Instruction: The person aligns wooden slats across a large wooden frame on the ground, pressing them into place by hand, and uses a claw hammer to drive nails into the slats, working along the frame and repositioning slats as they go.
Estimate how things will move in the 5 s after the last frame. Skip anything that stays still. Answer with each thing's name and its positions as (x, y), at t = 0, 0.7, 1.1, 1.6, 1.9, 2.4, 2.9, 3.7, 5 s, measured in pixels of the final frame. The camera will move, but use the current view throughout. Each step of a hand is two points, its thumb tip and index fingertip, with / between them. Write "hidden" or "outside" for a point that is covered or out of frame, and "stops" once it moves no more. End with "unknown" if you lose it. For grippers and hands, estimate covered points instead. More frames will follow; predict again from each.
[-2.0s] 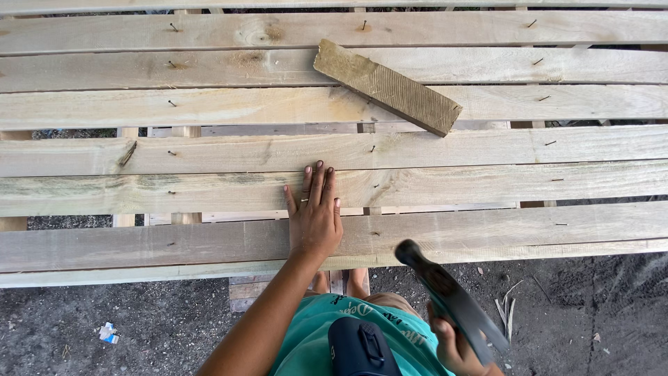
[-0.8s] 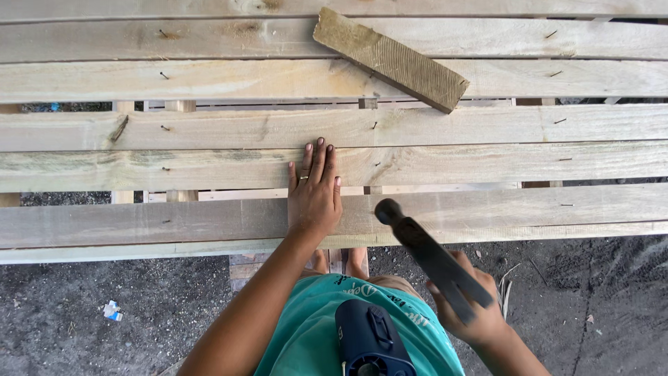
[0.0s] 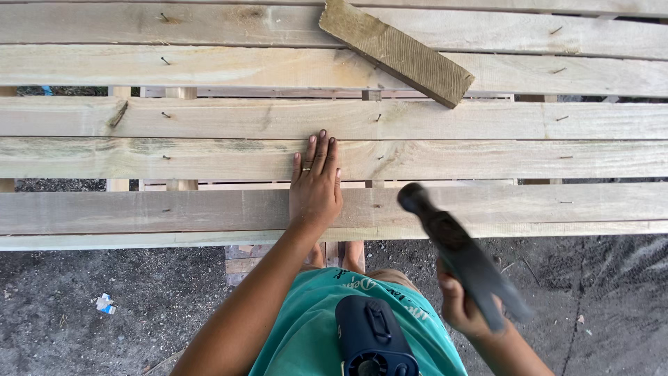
claw hammer: (459, 256) (411, 226) (495, 103) (526, 68) (526, 68) (526, 68) (526, 68) (526, 68) hidden
short wooden block: (397, 52) (397, 52) (397, 52) (391, 51) (386, 50) (411, 25) (199, 169) (234, 174) hidden
left hand: (339, 173)/(332, 139) (339, 176)/(335, 141) (341, 174)/(333, 138) (339, 175)/(331, 140) (332, 153)/(324, 132) (339, 112)/(329, 86) (269, 88)/(253, 50) (290, 121)/(260, 69) outside
right hand: (445, 265)/(441, 245) (415, 248)/(423, 251) (482, 133)/(507, 122) (432, 71)/(460, 39) (398, 90)/(426, 44) (428, 66)/(463, 14) (269, 171)/(262, 139) (324, 113)/(322, 81) outside

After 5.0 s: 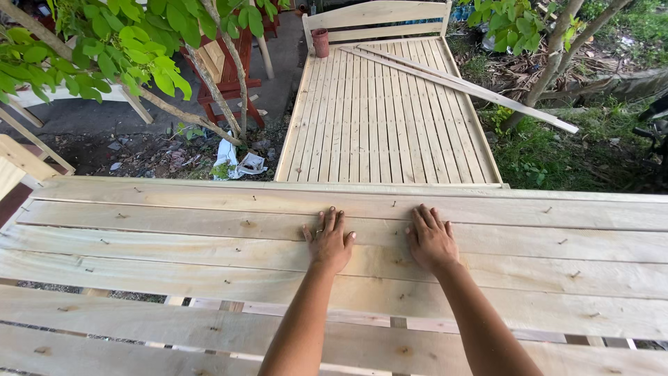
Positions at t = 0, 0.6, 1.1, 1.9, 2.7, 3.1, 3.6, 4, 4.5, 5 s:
left hand: (354, 234)/(340, 210) (370, 212)/(360, 188) (370, 210)/(359, 190) (370, 208)/(356, 194) (368, 203)/(359, 182) (365, 207)/(350, 184) (372, 224)/(358, 202) (366, 280)/(355, 249) outside outside
right hand: (406, 228)/(414, 205) (415, 223)/(428, 192) (414, 222)/(429, 199) (407, 215)/(428, 199) (412, 220)/(431, 192) (409, 219)/(428, 190) (408, 215)/(423, 186) outside/(441, 347) outside outside

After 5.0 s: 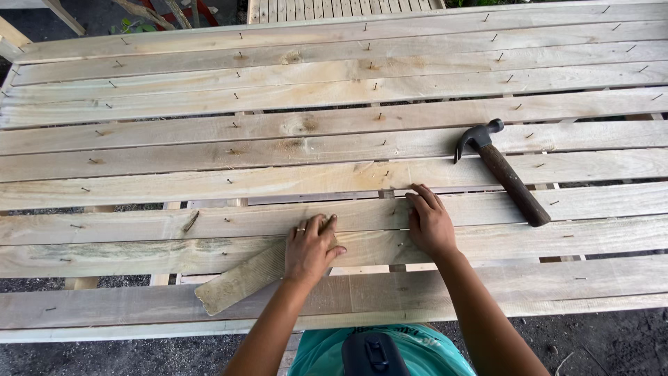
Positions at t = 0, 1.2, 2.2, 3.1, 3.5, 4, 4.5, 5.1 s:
short wooden block: (256, 276) (263, 282) (300, 301) stops
left hand: (344, 254)/(333, 220) (297, 303)/(281, 255) (336, 260)/(325, 236) (347, 282)/(326, 244) (345, 283)/(326, 244) (351, 266)/(329, 234) (374, 238)/(351, 202) (375, 243)/(351, 210)
right hand: (416, 212)/(408, 195) (416, 257)/(421, 227) (419, 266)/(429, 224) (417, 270)/(431, 232) (418, 270)/(431, 232) (419, 254)/(429, 224) (409, 232)/(417, 194) (405, 235)/(418, 202)

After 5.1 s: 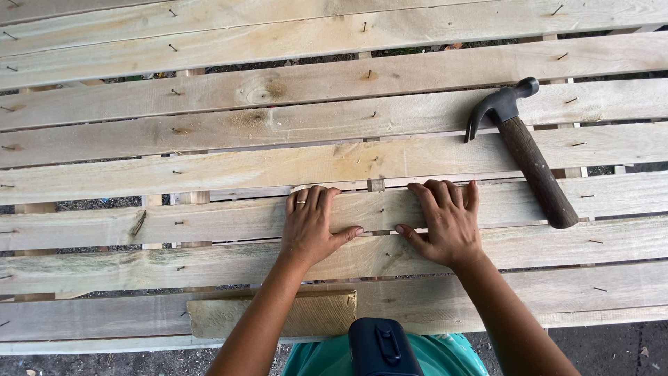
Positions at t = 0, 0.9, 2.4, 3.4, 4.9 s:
yellowish wooden slat: (375, 160) (375, 160) (374, 169) (375, 170) (376, 180)
gray-brown wooden slat: (374, 117) (374, 117) (374, 117) (369, 117) (374, 131)
left hand: (362, 233)/(334, 193) (357, 200)/(336, 169) (365, 189)/(336, 155) (346, 170)/(337, 155) (355, 99)/(334, 72)
right hand: (397, 228)/(416, 184) (408, 184)/(426, 148) (402, 177)/(417, 146) (385, 139)/(399, 97) (378, 106)/(399, 62)

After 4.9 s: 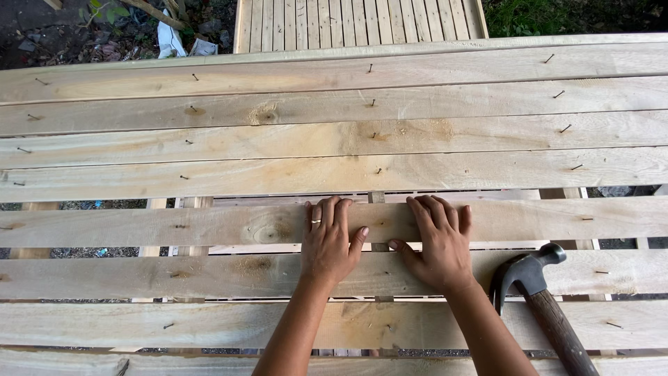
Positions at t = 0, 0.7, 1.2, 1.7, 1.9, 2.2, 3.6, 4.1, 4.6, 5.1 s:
wooden slat with amber patch: (374, 137) (374, 137) (374, 137) (374, 137) (374, 137) (374, 137) (375, 140) (377, 151) stops
left hand: (367, 229)/(346, 200) (368, 232)/(346, 205) (368, 234)/(346, 206) (348, 222)/(340, 188) (350, 205)/(339, 172) (355, 185)/(345, 166) (350, 146)/(337, 127) (354, 157)/(340, 133) (365, 175)/(347, 134) (367, 178)/(349, 140)
right hand: (391, 242)/(413, 199) (391, 249)/(410, 201) (396, 203)/(405, 176) (387, 179)/(387, 169) (379, 176)/(380, 170) (378, 185)/(379, 182) (394, 137)/(403, 122) (395, 141)/(403, 131) (393, 177)/(395, 137) (393, 176)/(395, 140)

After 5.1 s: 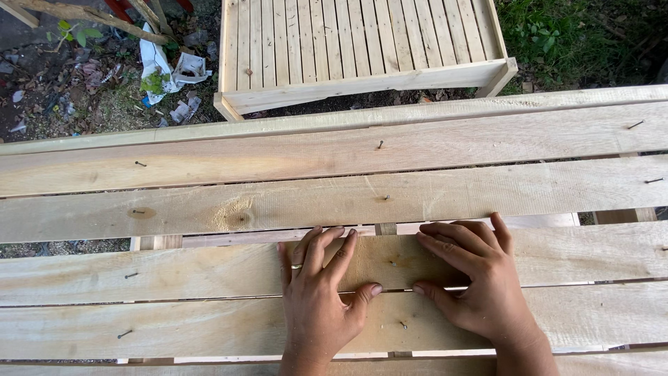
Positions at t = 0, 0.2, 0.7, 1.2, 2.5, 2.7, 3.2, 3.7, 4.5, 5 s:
left hand: (380, 287)/(354, 235) (381, 287)/(357, 236) (387, 281)/(354, 226) (388, 282)/(355, 228) (366, 219)/(337, 177) (366, 219)/(337, 177) (366, 213)/(338, 175) (359, 207)/(338, 176) (357, 217)/(337, 181) (359, 210)/(336, 177)
right hand: (416, 285)/(417, 236) (416, 284)/(420, 240) (417, 283)/(421, 235) (415, 232)/(426, 186) (402, 221)/(418, 170) (402, 222)/(417, 169) (400, 226)/(419, 169) (394, 234)/(416, 174) (397, 242)/(417, 174) (392, 243)/(417, 177)

